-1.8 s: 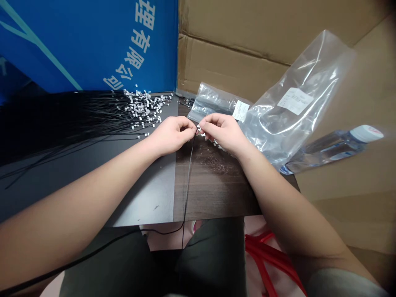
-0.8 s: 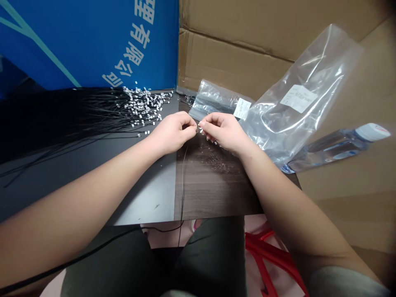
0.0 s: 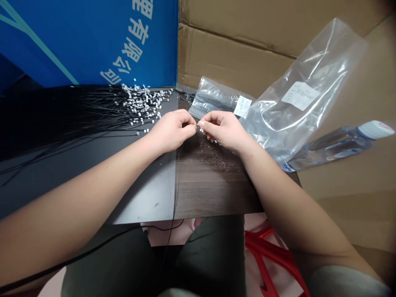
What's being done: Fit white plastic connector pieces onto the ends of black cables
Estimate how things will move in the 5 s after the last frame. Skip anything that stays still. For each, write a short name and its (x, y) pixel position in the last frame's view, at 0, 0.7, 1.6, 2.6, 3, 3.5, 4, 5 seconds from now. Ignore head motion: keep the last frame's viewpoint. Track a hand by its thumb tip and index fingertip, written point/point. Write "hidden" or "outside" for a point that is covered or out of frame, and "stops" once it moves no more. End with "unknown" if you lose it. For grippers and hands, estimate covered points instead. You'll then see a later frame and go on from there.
thin black cable: (177, 190) (171, 185) (165, 181) (163, 180) (163, 180) (163, 180) (163, 181) (168, 179)
left hand: (195, 128)/(193, 133) (200, 127)/(197, 131) (199, 122)/(196, 125) (197, 124)/(194, 126) (197, 124)/(194, 126) (197, 125)/(194, 128) (197, 125)/(195, 127) (204, 121)/(198, 124)
right hand: (197, 124)/(202, 129) (197, 120)/(203, 126) (196, 115)/(200, 122) (197, 119)/(201, 124) (198, 118)/(201, 123) (197, 119)/(201, 124) (198, 119)/(201, 124) (199, 112)/(201, 119)

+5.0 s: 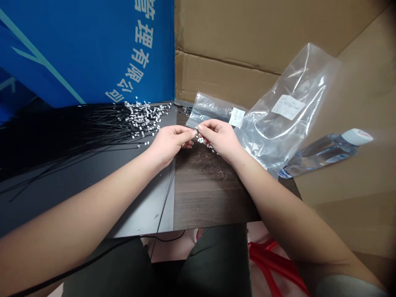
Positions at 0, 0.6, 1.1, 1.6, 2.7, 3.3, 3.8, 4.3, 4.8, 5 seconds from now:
thin black cable: (168, 190) (169, 189) (167, 188) (166, 188) (164, 188) (173, 190) (178, 195) (174, 195) (176, 198) (176, 198)
left hand: (200, 134)/(196, 136) (200, 135)/(195, 137) (199, 135)/(194, 137) (198, 134)/(194, 136) (196, 136)/(194, 138) (202, 135)/(197, 139) (200, 132)/(195, 137) (200, 134)/(195, 137) (194, 128)/(189, 129) (195, 128)/(190, 129)
right hand: (196, 125)/(199, 131) (195, 126)/(199, 132) (194, 127)/(198, 133) (194, 127)/(199, 133) (192, 130)/(201, 135) (196, 128)/(198, 132) (197, 132)/(199, 136) (197, 135)/(200, 139) (188, 132)/(191, 136) (192, 130)/(194, 134)

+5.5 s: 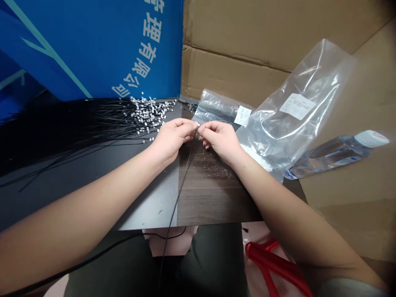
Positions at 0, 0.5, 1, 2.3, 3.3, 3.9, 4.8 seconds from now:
thin black cable: (179, 195) (180, 194) (195, 189) (229, 191) (227, 189) (230, 186) (231, 188)
left hand: (201, 127)/(197, 127) (202, 124)/(198, 128) (200, 131)/(195, 134) stops

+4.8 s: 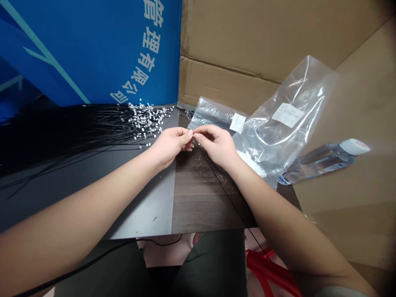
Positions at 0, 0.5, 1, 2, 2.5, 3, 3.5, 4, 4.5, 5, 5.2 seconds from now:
thin black cable: (226, 194) (212, 192) (202, 198) (195, 201) (138, 181) hidden hidden hidden hidden hidden hidden
small white plastic connector: (192, 133) (196, 132) (197, 134) (198, 135) (181, 128) hidden hidden hidden hidden hidden hidden
thin black cable: hidden hidden hidden hidden hidden hidden hidden hidden hidden (193, 105) (195, 97)
left hand: (199, 133)/(192, 141) (201, 136)/(196, 138) (198, 137)/(195, 141) (200, 138)/(196, 141) (180, 129)/(179, 130) (111, 100)/(101, 101) (224, 182)/(217, 182) (222, 184)/(216, 185) (222, 183)/(217, 185) stops
right hand: (196, 136)/(193, 136) (198, 131)/(198, 128) (198, 133)/(199, 136) (199, 133)/(201, 136) (215, 120)/(215, 125) (218, 123)/(216, 128) (190, 121)/(189, 125) (184, 111)/(185, 114) (189, 104)/(186, 106) (194, 86)/(193, 83) (199, 69)/(202, 67)

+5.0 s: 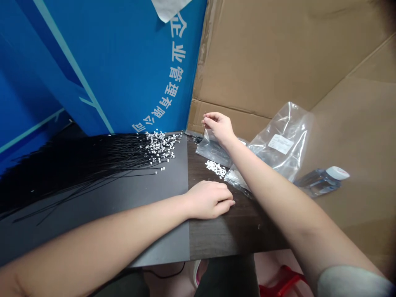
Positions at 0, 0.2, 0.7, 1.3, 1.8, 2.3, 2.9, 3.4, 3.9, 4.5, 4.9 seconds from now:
thin black cable: (203, 134) (206, 129) (236, 116) (199, 210) (207, 222) (221, 227) (227, 207) (227, 201) stops
left hand: (233, 204)/(229, 206) (233, 204)/(229, 205) (200, 159)/(201, 163) (214, 164)/(212, 170) (227, 191)/(221, 198) (225, 196)/(225, 206) (208, 168)/(205, 172) (208, 165)/(208, 165) (210, 167)/(209, 168) (211, 166)/(209, 166) (208, 164)/(207, 164)
right hand: (205, 120)/(204, 118) (210, 110)/(212, 109) (282, 74)/(268, 82) (215, 155)/(215, 155) (208, 158)/(211, 159) (209, 156)/(208, 157) (225, 145)/(224, 147) (227, 141)/(228, 144) (226, 141)/(226, 145) (224, 140)/(224, 145) (222, 143)/(222, 147)

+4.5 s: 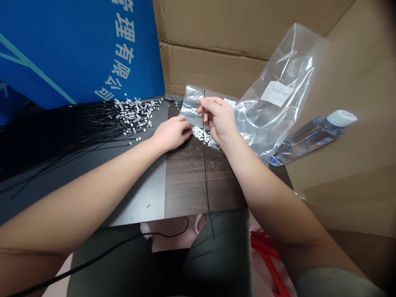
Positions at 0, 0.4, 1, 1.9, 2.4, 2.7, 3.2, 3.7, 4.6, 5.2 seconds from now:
thin black cable: (205, 166) (205, 168) (205, 153) (207, 171) (204, 181) (200, 176) (203, 176) (205, 184) (207, 182) (208, 181)
small white plastic connector: hidden (190, 128) (184, 115) (177, 122) (172, 119) (170, 116) (172, 118) (174, 122) (173, 123) (175, 126)
left hand: (192, 132)/(191, 134) (189, 131)/(189, 131) (186, 118)/(186, 119) (180, 123)/(176, 120) (175, 121)/(172, 118) (171, 118)/(171, 117) (174, 118)/(173, 119) (175, 123)/(175, 122) (176, 124)/(174, 128) (176, 126)/(175, 131)
right hand: (197, 96)/(201, 104) (195, 101)/(199, 107) (188, 108)/(194, 112) (178, 119)/(184, 123) (173, 121)/(177, 126) (172, 119)/(177, 124) (175, 119)/(178, 124) (171, 120)/(176, 126) (172, 122)/(178, 127) (173, 124)/(179, 128)

